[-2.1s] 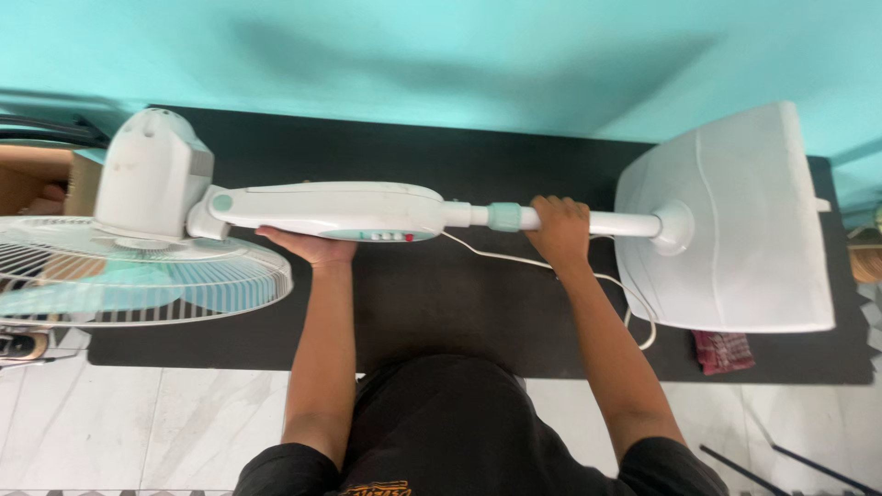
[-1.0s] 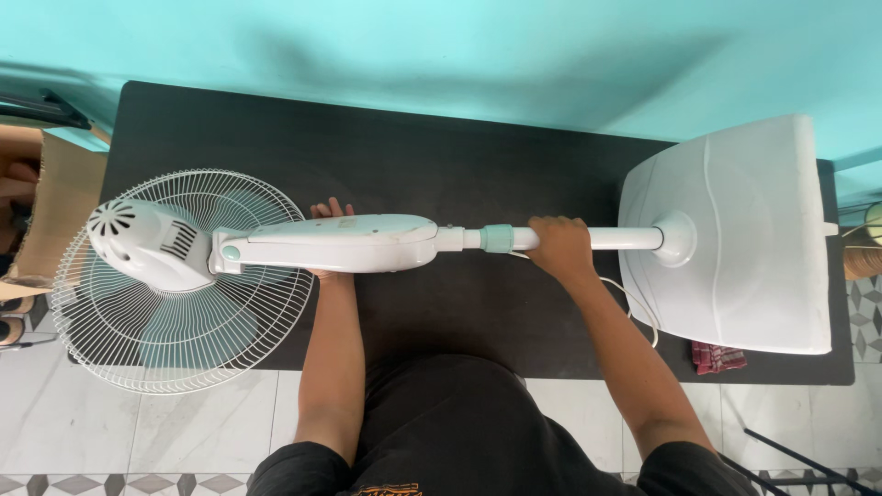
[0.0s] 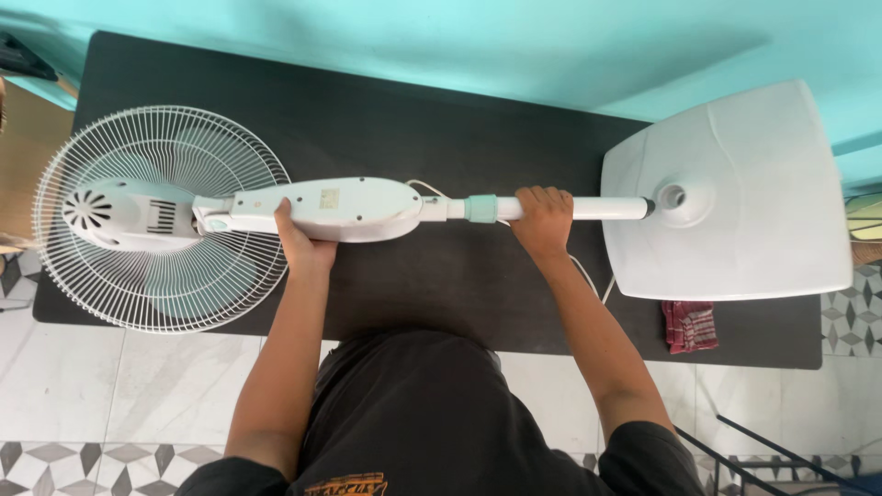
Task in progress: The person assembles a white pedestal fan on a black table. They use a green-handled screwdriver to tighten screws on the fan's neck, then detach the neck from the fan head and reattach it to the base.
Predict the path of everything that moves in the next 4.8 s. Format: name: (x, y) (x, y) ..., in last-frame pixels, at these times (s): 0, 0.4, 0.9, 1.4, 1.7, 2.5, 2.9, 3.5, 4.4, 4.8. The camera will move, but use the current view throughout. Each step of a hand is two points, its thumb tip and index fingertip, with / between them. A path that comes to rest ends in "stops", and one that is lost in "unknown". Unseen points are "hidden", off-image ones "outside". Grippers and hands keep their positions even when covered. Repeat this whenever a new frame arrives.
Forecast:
white pedestal fan body with head and pole: (320, 209) (321, 223) (329, 209) (320, 216) (321, 212) (330, 201) (339, 201) (344, 189) (307, 199) (307, 199)
white square fan base: (724, 200) (719, 213) (735, 205) (710, 228) stops
green-handled screwdriver: hidden (754, 295) (754, 295) (754, 295) (754, 295) (754, 295) (754, 295) (754, 295) (731, 301) (717, 293)
left hand: (284, 201)/(298, 198) (277, 222)/(296, 199) (286, 213)/(298, 190) (282, 224)/(295, 202) (288, 220)/(299, 198) (304, 198)/(315, 184) (312, 193)/(316, 183) (303, 179)/(320, 166) (411, 272)/(416, 264) (453, 307)/(451, 301)
right hand: (510, 206)/(520, 201) (625, 207)/(697, 188) (646, 266)/(708, 243) (506, 251)/(524, 201) (464, 225)/(465, 188) (473, 232)/(479, 202) (473, 233)/(481, 200) (527, 327)/(544, 310) (722, 313)/(736, 324) (702, 305)/(719, 319)

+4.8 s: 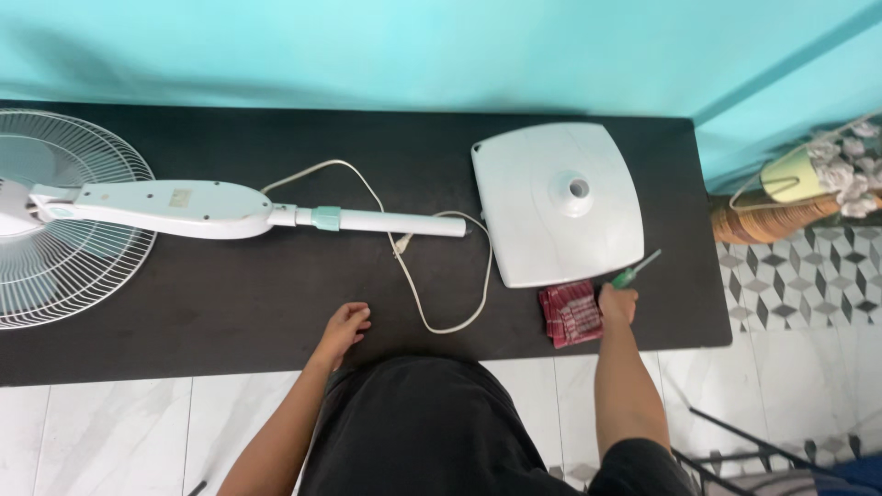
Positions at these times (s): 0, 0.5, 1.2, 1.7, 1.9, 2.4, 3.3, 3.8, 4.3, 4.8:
white pedestal fan body with head and pole: (176, 207) (176, 207) (176, 207) (176, 207) (176, 207) (176, 207) (183, 217) (183, 216) (193, 215) (198, 214)
green-handled screwdriver: (633, 271) (603, 259) (463, 255) (469, 267) (465, 268) (474, 270) (481, 259) stops
left hand: (366, 308)/(368, 304) (438, 309)/(438, 308) (401, 312)/(396, 289) (394, 336)/(389, 310) (393, 337)/(387, 308) (395, 320)/(387, 296) (212, 211)/(208, 208) (218, 222)/(208, 205) (215, 218)/(213, 209) (206, 214)/(209, 208)
right hand: (608, 281)/(629, 293) (593, 279)/(609, 258) (455, 287)/(468, 278) (448, 292)/(461, 293) (467, 288)/(477, 287) (449, 287)/(474, 266) (355, 238)/(357, 203) (358, 232)/(359, 209) (359, 241)/(361, 219) (360, 241)/(360, 217)

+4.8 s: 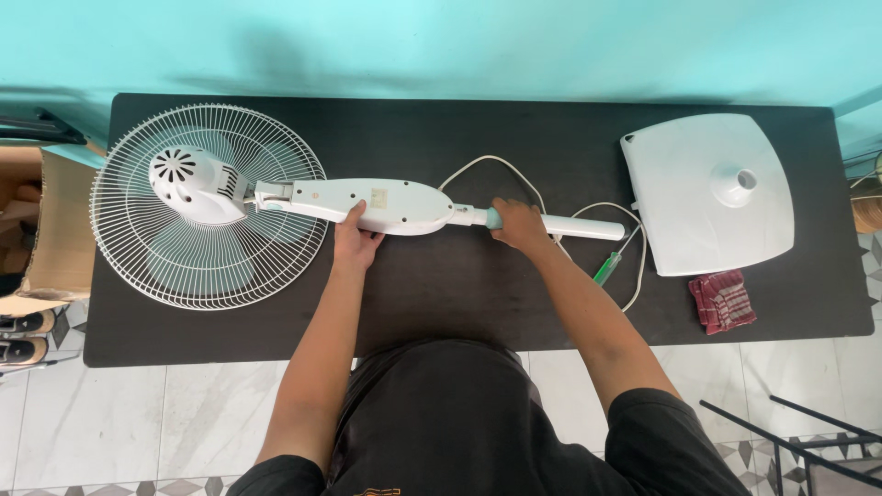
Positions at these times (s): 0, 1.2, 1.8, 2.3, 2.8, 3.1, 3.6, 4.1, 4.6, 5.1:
green-handled screwdriver: (615, 258) (615, 258) (606, 258) (607, 259) (625, 292) (582, 261) (569, 197) (504, 177) (501, 183) (498, 186)
left hand: (362, 204)/(354, 198) (360, 196)/(349, 192) (361, 202)/(352, 200) (362, 201)/(353, 198) (362, 202)/(353, 199) (361, 208)/(352, 205) (376, 208)/(333, 206) (469, 234)/(471, 220) stops
right hand: (494, 232)/(495, 209) (554, 259)/(572, 249) (583, 268)/(606, 269) (590, 267)/(609, 272) (617, 303)/(616, 312) (588, 287)/(599, 285) (579, 193)/(582, 185) (508, 168)/(518, 141) (503, 177)/(513, 149) (500, 179)/(509, 151)

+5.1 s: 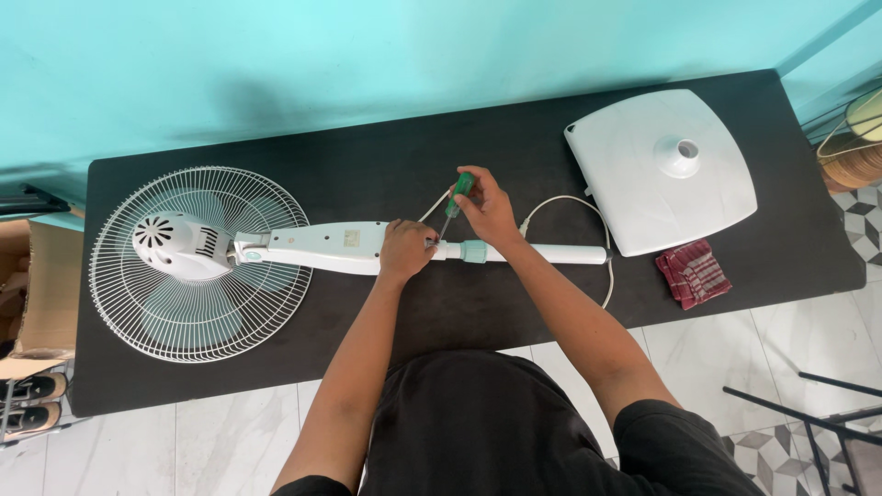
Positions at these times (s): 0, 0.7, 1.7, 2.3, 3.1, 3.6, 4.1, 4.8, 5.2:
right hand: (455, 196)/(459, 169) (441, 191)/(441, 164) (444, 189)/(445, 167) (461, 184)/(460, 165) (449, 189)/(448, 164) (441, 190)/(444, 172) (447, 192)/(447, 168) stops

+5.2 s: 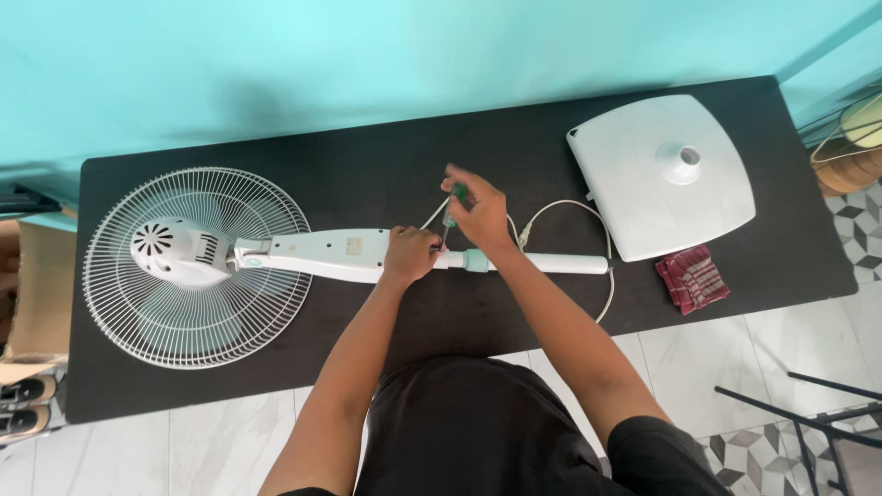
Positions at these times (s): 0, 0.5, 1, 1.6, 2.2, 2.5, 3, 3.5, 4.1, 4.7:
right hand: (451, 199)/(451, 170) (455, 196)/(458, 177) (445, 201)/(450, 179) (452, 195)/(458, 168) (452, 196)/(459, 173) (453, 199)/(449, 175) (465, 195)/(463, 175) (467, 193)/(467, 176) (458, 192)/(463, 169) (445, 195)/(445, 173)

